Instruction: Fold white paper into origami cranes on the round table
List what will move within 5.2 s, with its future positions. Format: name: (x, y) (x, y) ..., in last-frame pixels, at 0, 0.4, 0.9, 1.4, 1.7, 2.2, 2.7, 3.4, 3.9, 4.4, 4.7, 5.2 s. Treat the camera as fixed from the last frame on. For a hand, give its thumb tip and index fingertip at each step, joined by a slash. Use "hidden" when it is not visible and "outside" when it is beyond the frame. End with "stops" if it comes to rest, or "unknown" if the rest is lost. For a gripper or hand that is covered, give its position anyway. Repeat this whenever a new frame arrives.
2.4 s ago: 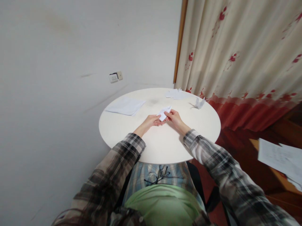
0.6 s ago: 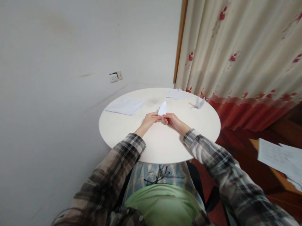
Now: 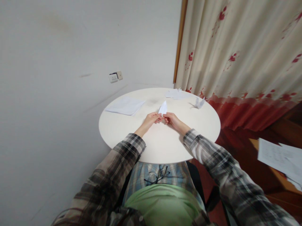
white origami crane: (163, 109) (162, 109) (162, 110) (162, 109) (160, 110) (161, 113) (161, 113) (164, 115) (165, 115) (165, 117) stops
left hand: (161, 114)/(161, 118) (161, 114)/(160, 119) (161, 114)/(158, 118) (162, 115)/(160, 118) (163, 115)/(161, 120) (164, 118)/(162, 122) (164, 118)/(163, 122) (165, 122)/(162, 126) stops

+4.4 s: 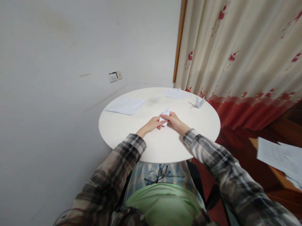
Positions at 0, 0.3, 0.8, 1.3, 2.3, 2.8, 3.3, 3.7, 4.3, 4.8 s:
left hand: (166, 122)/(163, 126) (167, 122)/(163, 126) (166, 122)/(163, 125) (166, 122)/(163, 125) (160, 116)/(157, 111) (155, 112)/(154, 111) (158, 112)/(156, 111) (158, 116)/(158, 111) (151, 106)/(157, 112) (159, 116)/(159, 113)
right hand: (162, 116)/(161, 117) (162, 114)/(160, 114) (164, 111)/(161, 110) (166, 109)/(163, 109) (164, 114)/(164, 111) (165, 113)/(165, 111) (165, 114)/(166, 110) (163, 115)/(163, 111) (166, 113)/(167, 112) (167, 112)/(167, 111)

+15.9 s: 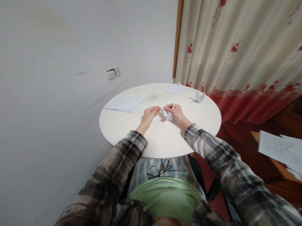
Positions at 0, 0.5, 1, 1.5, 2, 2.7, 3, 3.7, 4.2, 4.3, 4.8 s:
white origami crane: (168, 115) (168, 115) (167, 115) (167, 115) (166, 115) (167, 115) (167, 115) (167, 114) (167, 115) (167, 115) (162, 112)

